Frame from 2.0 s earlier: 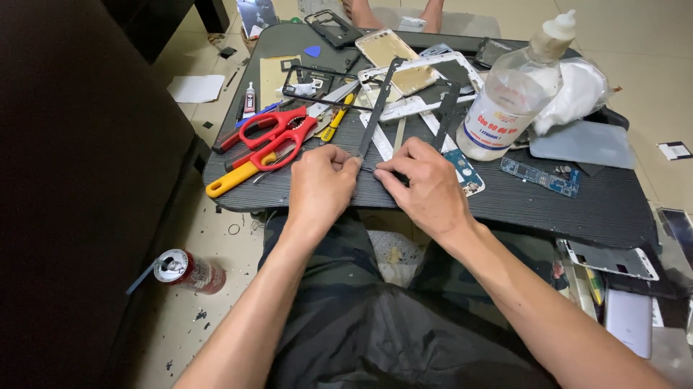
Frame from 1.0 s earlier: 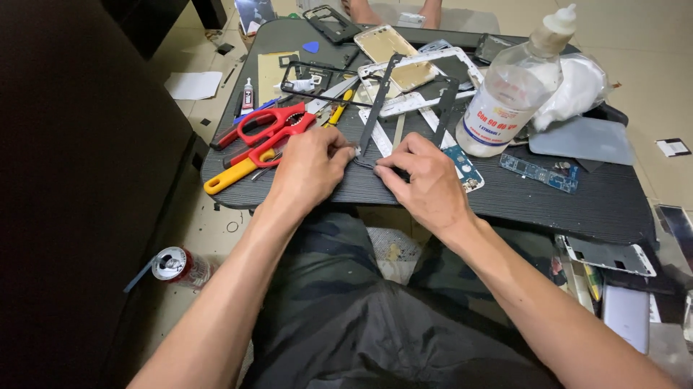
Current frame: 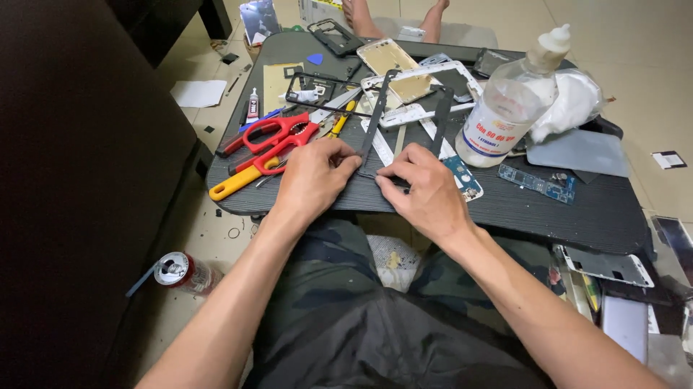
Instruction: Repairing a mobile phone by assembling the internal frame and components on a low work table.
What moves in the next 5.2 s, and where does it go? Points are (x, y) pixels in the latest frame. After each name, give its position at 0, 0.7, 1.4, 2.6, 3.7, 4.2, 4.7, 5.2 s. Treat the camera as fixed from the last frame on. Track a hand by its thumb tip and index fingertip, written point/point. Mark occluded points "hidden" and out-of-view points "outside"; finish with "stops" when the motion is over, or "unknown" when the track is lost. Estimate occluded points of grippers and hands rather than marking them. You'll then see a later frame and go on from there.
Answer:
white frame with blue circuit board: (424, 153) (424, 153) (424, 153) (422, 165) (418, 161) (418, 162) (418, 162) (411, 161)
left hand: (354, 163)/(354, 162) (349, 161)/(352, 156) (354, 164)/(358, 156) (358, 168)/(361, 164) (357, 176)/(357, 176) (358, 175)/(358, 175) (357, 174)/(357, 174) (345, 163)/(343, 164)
right hand: (381, 178)/(381, 177) (374, 173)/(380, 165) (377, 176)/(377, 167) (388, 175)/(388, 172) (384, 172)/(383, 170) (385, 170)/(384, 170) (389, 175)/(386, 163) (414, 175)/(409, 168)

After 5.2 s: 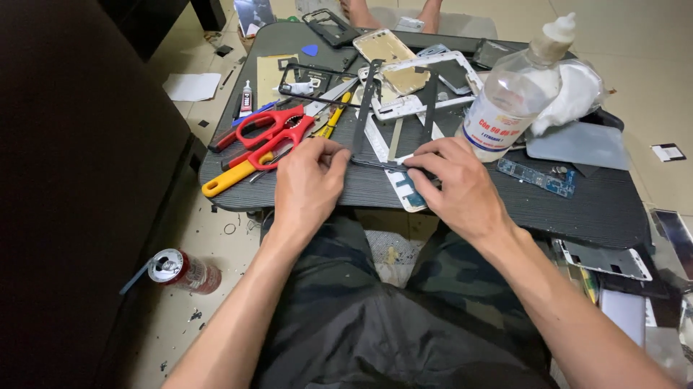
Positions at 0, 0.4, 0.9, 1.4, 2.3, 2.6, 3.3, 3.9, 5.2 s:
small razor blade: (357, 157) (352, 153) (362, 158) (367, 163) (367, 160) (368, 160) (368, 160) (365, 157) (374, 162)
left hand: (344, 157)/(342, 159) (345, 157)/(346, 158) (357, 160)/(354, 161) (362, 164)/(359, 165) (361, 165)/(357, 166) (360, 164)/(358, 166) (362, 166)/(359, 169) (356, 160)/(354, 161) (368, 169)/(367, 169)
right hand: (414, 169)/(408, 163) (394, 170)/(392, 168) stops

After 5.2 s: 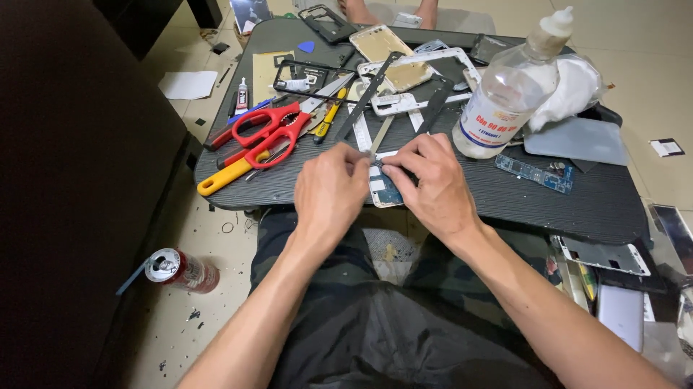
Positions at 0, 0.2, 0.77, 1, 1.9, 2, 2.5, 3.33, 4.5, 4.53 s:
small razor blade: (367, 157) (364, 155) (366, 160) (367, 158) (368, 154) (369, 153) (372, 152) (374, 150) (336, 134) (337, 134)
left hand: (361, 164)/(360, 164) (358, 162)/(355, 165) (359, 169)/(358, 170) (360, 166)/(359, 171) (364, 165)/(364, 170) (364, 164)/(365, 170) (367, 161)/(367, 166) (367, 157)/(368, 162) (336, 143)/(335, 144) (336, 143)/(335, 144)
right hand: (387, 164)/(384, 163) (386, 165)/(383, 163) (397, 167)/(388, 154) (395, 166)/(386, 154) (407, 165)/(388, 145) (404, 165)/(390, 148) (399, 162)/(390, 154) (399, 161)/(393, 156) (412, 157)/(393, 144) (410, 157)/(393, 144)

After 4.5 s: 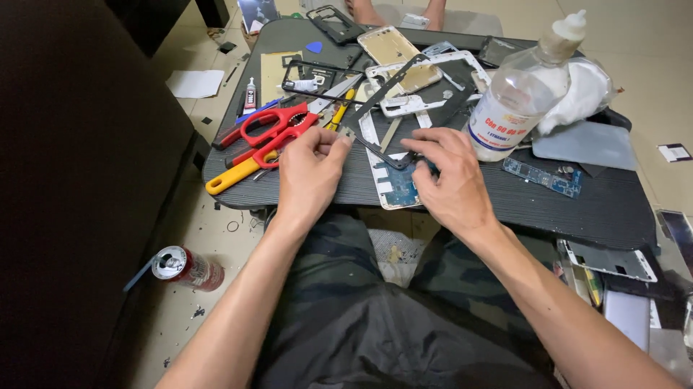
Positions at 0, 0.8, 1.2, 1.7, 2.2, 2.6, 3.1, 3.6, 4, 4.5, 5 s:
black plastic phone frame: (408, 111) (383, 114) (372, 107) (315, 84) (313, 97) (320, 99) (348, 117) (366, 126) (366, 126) (361, 125) (361, 119)
small razor blade: (346, 135) (340, 129) (339, 135) (306, 118) (297, 125) (300, 125) (321, 139) (319, 145) (318, 150) (317, 157) (317, 157)
curved metal tweezers: (390, 133) (390, 133) (390, 133) (390, 133) (394, 131) (398, 130) (424, 156) (437, 119) (438, 128) (387, 129) (390, 154)
white plastic phone frame: (428, 83) (428, 83) (428, 83) (428, 83) (428, 83) (428, 83) (433, 81) (443, 88) stops
left hand: (346, 144)/(345, 145) (341, 136)/(340, 136) (343, 141)/(343, 140) (304, 129)/(305, 125) (299, 133)/(299, 131) (299, 134)/(301, 132) (322, 148)/(319, 145) (325, 148)/(323, 145) (321, 154)/(316, 150) (387, 144)/(387, 134) (381, 163)/(384, 152)
right hand: (419, 159)/(402, 146) (393, 167)/(397, 165) (391, 161)/(397, 159) (386, 138)/(384, 136) (377, 149)/(389, 152) (398, 148)/(402, 135) (463, 162)/(449, 155) (450, 158)/(452, 131) (447, 164)/(452, 140) (401, 186)/(407, 169) (402, 126)/(392, 116)

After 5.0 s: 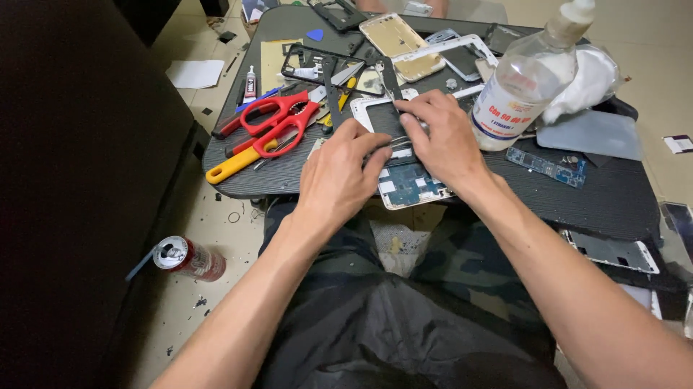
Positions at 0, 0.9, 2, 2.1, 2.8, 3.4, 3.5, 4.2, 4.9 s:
left hand: (384, 152)/(388, 141) (385, 156)/(389, 153) (384, 161)/(386, 158) (385, 160)/(386, 158) (386, 162)/(388, 160) (384, 159)/(387, 157) (384, 160)/(387, 158) (378, 156)/(382, 147) (381, 149)/(385, 147)

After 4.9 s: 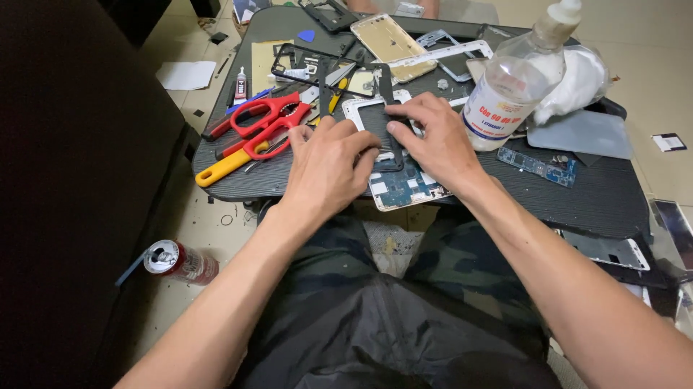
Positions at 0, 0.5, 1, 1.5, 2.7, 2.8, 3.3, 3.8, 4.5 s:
left hand: (370, 151)/(374, 148) (375, 152)/(377, 150) (370, 156)/(372, 154) (371, 158)/(374, 157) (378, 162)/(374, 156) (376, 161)/(374, 159) (377, 152)/(370, 153) stops

